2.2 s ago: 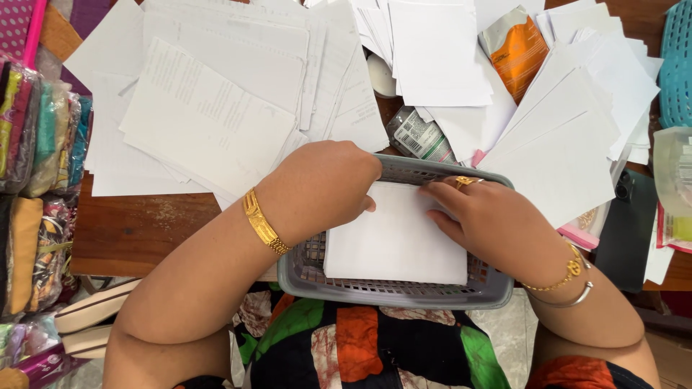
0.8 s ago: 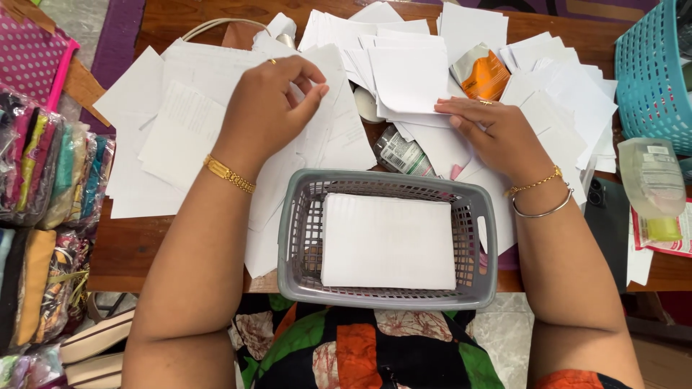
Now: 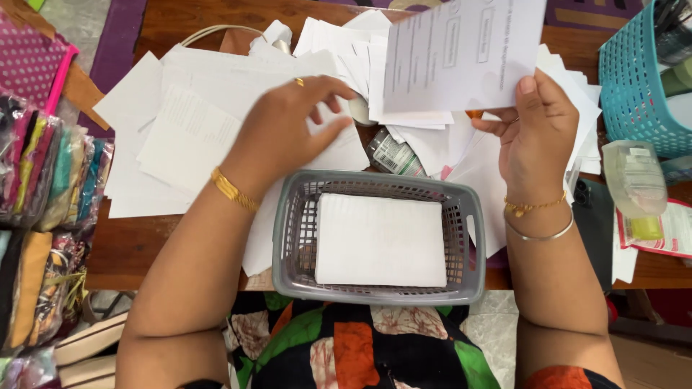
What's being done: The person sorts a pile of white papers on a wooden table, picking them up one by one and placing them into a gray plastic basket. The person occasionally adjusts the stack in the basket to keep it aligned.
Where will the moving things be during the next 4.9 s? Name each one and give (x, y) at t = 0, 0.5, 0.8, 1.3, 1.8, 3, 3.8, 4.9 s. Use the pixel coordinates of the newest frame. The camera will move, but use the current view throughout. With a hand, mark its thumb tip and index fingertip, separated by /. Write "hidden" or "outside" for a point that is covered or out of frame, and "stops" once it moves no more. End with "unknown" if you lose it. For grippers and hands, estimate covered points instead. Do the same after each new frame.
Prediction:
white printed form sheet: (463, 54) (397, 115) (397, 176) (386, 237) (380, 248) stops
white sheet with faint text: (197, 140) (197, 140) (197, 140) (197, 140) (197, 140) (227, 153) (232, 151) (226, 162)
left hand: (345, 128)/(349, 103) (362, 135)/(371, 75) (347, 187)/(359, 136) (305, 244)/(313, 202) (339, 248)/(337, 223) (223, 171)/(149, 97) (230, 171)/(148, 102) (229, 175)/(159, 112)
right hand: (519, 81)/(506, 88) (445, 149)/(449, 103) (438, 170)/(436, 131) (411, 199)/(390, 184) (400, 226)/(386, 201) (469, 178)/(468, 162) (458, 174)/(454, 163) (212, 112)/(202, 114)

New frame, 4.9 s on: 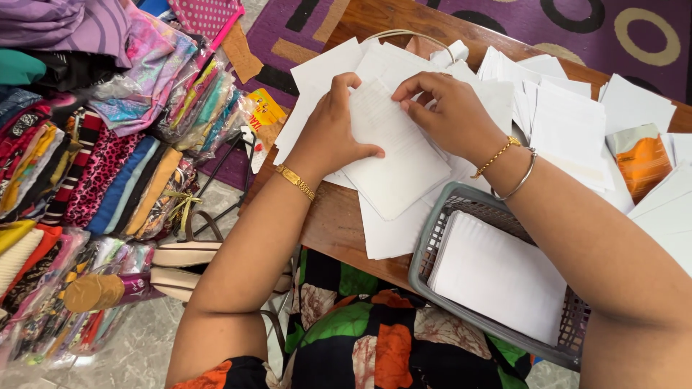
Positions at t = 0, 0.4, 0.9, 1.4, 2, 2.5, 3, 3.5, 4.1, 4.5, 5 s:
white sheet with faint text: (389, 149) (392, 150) (393, 152) (406, 117) (561, 215) (522, 282) (513, 286) (513, 282) (509, 280) (510, 280) (517, 279)
left hand: (384, 161)/(358, 89) (384, 161)/(357, 89) (383, 162)/(358, 88) (357, 98)/(347, 92) (385, 105)/(373, 104) (498, 249)/(494, 226) (456, 247)/(479, 238) (451, 255)/(472, 248) (459, 258)/(463, 252) (459, 257)/(462, 250) (457, 251)/(462, 251)
right hand: (406, 103)/(397, 102) (404, 104)/(398, 102) (404, 112)/(398, 115) (425, 83)/(433, 83) (585, 166)/(580, 161) (523, 239)/(515, 234) (512, 253)/(493, 233) (543, 271)/(536, 259) (538, 277)/(541, 252) (543, 277)/(548, 255) (578, 317)/(592, 324)

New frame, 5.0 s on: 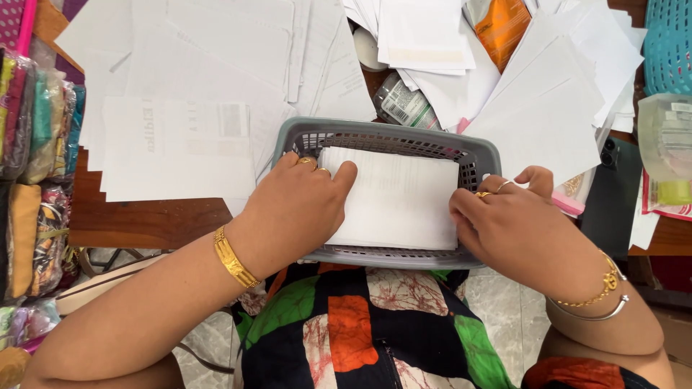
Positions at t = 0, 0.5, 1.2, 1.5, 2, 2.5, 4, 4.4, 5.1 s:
stack of white papers: (389, 199) (390, 200) (388, 203) (387, 202) (388, 203) (386, 213) stops
white sheet with faint text: (389, 199) (390, 199) (388, 203) (388, 202) (388, 203) (383, 216) stops
white sheet with Eldika logo: (178, 149) (178, 149) (178, 149) (178, 149) (178, 149) (178, 149) (202, 145) (198, 149) (180, 150)
left hand: (327, 191)/(331, 189) (320, 197)/(330, 192) (307, 204)/(326, 200) (307, 205)/(327, 198) (314, 207)/(322, 207) (314, 176)/(301, 177) (175, 186)/(130, 94) (161, 172)/(115, 113) (98, 121)/(100, 98)
right hand: (459, 214)/(474, 216) (462, 221)/(476, 227) (459, 227)/(469, 230) (464, 220)/(468, 226) (447, 190)/(431, 175) (483, 163)/(479, 145) (518, 144)/(512, 145) (513, 147)/(509, 149) (500, 149)/(497, 149)

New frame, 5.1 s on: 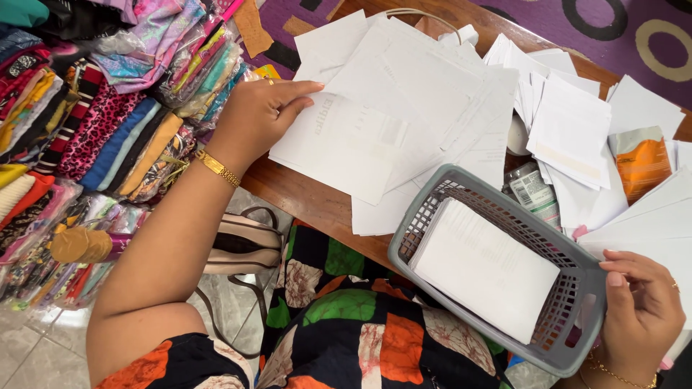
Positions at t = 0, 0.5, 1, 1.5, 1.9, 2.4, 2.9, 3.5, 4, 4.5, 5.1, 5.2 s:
white sheet with Eldika logo: (339, 145) (391, 103) (534, 246) (503, 272) (487, 268) (485, 267) (482, 268) (483, 268) (488, 273) stops
left hand: (307, 100)/(319, 86) (324, 52)/(326, 38) (514, 184)/(529, 178) (477, 216)/(487, 208) (460, 211)/(471, 211) (442, 206)/(455, 219) (442, 212)/(451, 223) (456, 224)/(456, 224) (448, 168)/(454, 151) (362, 196)/(397, 114) (332, 140)/(324, 62) (310, 135)/(298, 71)
right hand: (615, 266)/(609, 265) (644, 274)/(633, 272) (608, 270)/(617, 238) (567, 280)/(558, 254) (550, 279)/(542, 251) (545, 277)/(541, 253) (561, 280)/(542, 252) (535, 278)/(538, 242) (583, 247)/(586, 232) (596, 242)/(592, 231) stops

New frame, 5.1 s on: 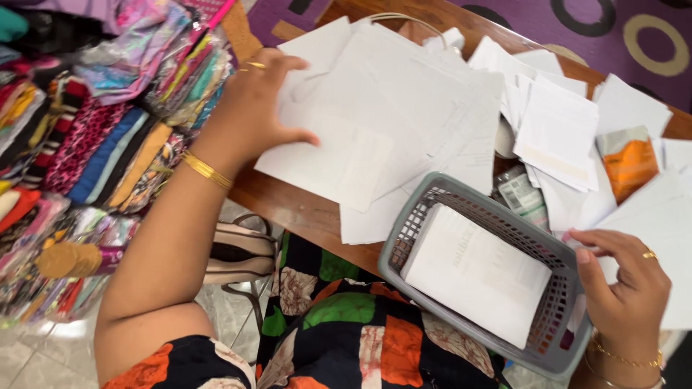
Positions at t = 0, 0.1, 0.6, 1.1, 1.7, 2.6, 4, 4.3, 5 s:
white paper sheet: (327, 153) (327, 153) (328, 157) (327, 161) (355, 161) (383, 147) (392, 146) (421, 114) (497, 252)
white sheet with printed lines: hidden hidden hidden hidden hidden (346, 157) (357, 155) (373, 144) (365, 133)
left hand: (317, 149)/(306, 72) (296, 145)/(281, 81) (293, 155)/(286, 101) (286, 135)/(278, 111) (348, 114)/(346, 97) (316, 127)/(318, 107) (332, 130)/(327, 106) (326, 120)/(317, 100) (313, 115)/(308, 98)
right hand: (582, 248)/(577, 237) (581, 246)/(575, 237) (584, 247)/(578, 236) (582, 249)/(575, 236) (392, 168)/(389, 120) (429, 118)/(425, 97) (431, 114)/(435, 97) (464, 84)/(477, 70) (511, 200)/(502, 195)

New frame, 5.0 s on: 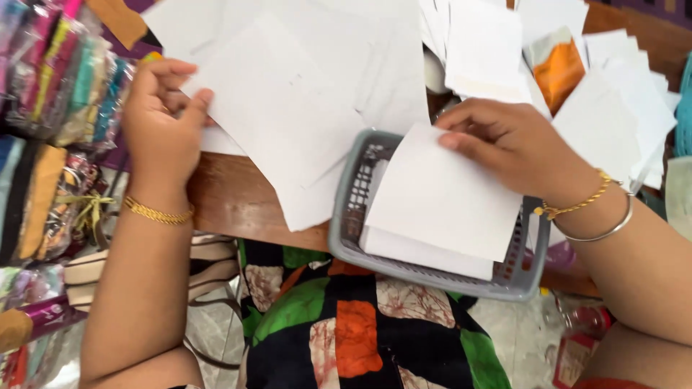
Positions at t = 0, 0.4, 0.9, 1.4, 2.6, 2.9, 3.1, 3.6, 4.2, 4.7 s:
white paper sheet: (446, 194) (442, 220) (438, 220) (433, 218) (433, 241) (433, 241) (433, 241) (433, 241) (433, 241) hidden
white sheet with printed lines: (276, 99) (272, 106) (272, 106) (272, 106) (258, 70) (268, 70) (298, 37) (378, 37) (442, 180) (446, 215)
white paper sheet: hidden hidden hidden hidden hidden (250, 117) (251, 103) (271, 97) (266, 95) (258, 92)
left hand: (207, 93)/(191, 74) (207, 91)/(192, 73) (208, 91)/(192, 73) (209, 91)/(192, 72) (169, 80)/(153, 56) (179, 83)/(165, 57) (181, 84)/(166, 58) (194, 89)/(180, 64) stops
right hand: (446, 138)/(437, 133) (435, 174)/(425, 165) (423, 183)/(416, 169) (421, 187)/(416, 166) (342, 73)/(327, 33) (328, 63)/(323, 47) (350, 39)/(345, 29) (455, 47)/(456, 26) (494, 164)/(474, 133) (490, 192)/(466, 164)

